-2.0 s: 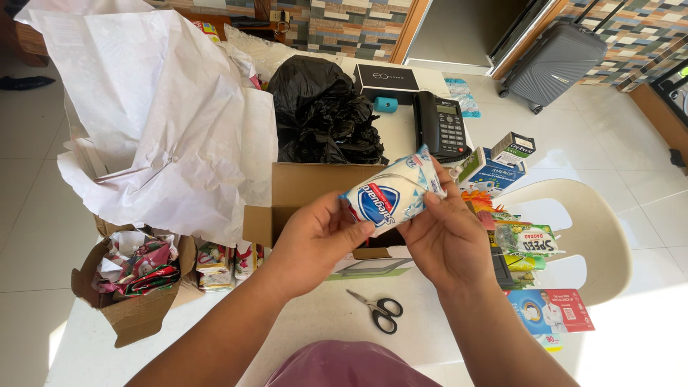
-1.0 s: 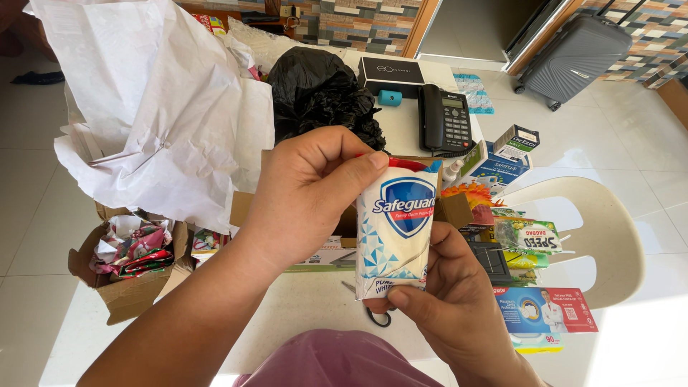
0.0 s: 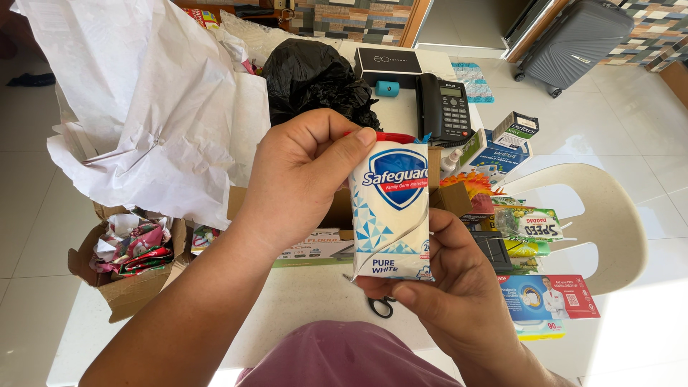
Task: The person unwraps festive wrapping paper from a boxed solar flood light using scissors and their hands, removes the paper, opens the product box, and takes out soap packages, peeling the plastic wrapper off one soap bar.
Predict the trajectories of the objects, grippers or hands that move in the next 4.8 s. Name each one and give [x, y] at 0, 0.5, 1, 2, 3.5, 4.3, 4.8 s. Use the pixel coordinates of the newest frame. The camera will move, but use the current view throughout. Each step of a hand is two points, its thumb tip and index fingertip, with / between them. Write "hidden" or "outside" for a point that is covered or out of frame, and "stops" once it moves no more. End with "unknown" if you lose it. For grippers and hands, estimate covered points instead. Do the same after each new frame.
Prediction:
white and blue Safeguard soap packet: [390, 207] [382, 193] [392, 198] [379, 215] [404, 215] [417, 211] [414, 216]
left hand: [367, 133]/[368, 150] [350, 125]/[359, 140] [350, 126]/[362, 141] [359, 126]/[377, 136] [369, 213]/[375, 155] [384, 232]/[381, 173] [372, 254]/[348, 210]
right hand: [402, 288]/[410, 218] [422, 264]/[412, 253] [416, 283]/[425, 289] [428, 246]/[369, 234] [474, 211]/[452, 186] [500, 189]/[494, 197] [500, 193]/[494, 204]

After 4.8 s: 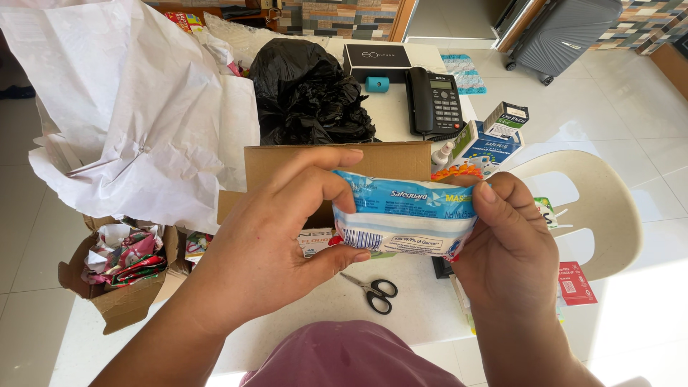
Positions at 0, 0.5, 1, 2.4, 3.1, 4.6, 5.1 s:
left hand: [364, 257]/[338, 214] [361, 244]/[345, 229] [361, 231]/[345, 223] [374, 241]/[384, 187] [359, 239]/[386, 180] [351, 228]/[381, 170] [350, 230]/[382, 169]
right hand: [491, 188]/[485, 199] [488, 180]/[476, 199] [429, 246]/[471, 183] [431, 260]/[450, 227] [453, 236]/[466, 177] [462, 223]/[473, 178] [449, 214]/[402, 227]

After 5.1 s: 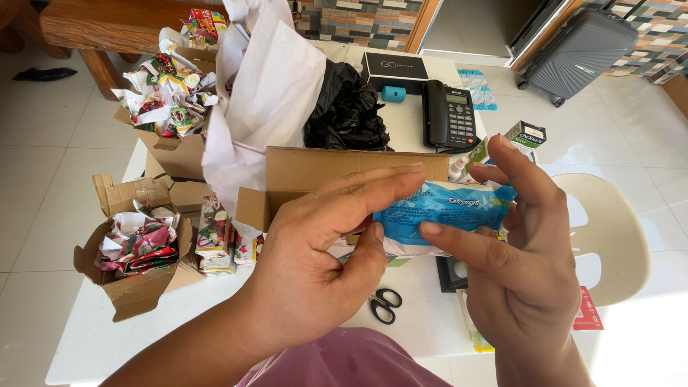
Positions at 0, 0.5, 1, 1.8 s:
white and blue Safeguard soap packet: [442, 217] [445, 217] [446, 218] [423, 204]
left hand: [375, 232]/[414, 174] [374, 231]/[414, 176] [375, 230]/[416, 175] [392, 248]/[392, 157]
right hand: [472, 225]/[427, 234] [445, 231]/[433, 230] [447, 234]/[440, 230] [482, 230]/[480, 174]

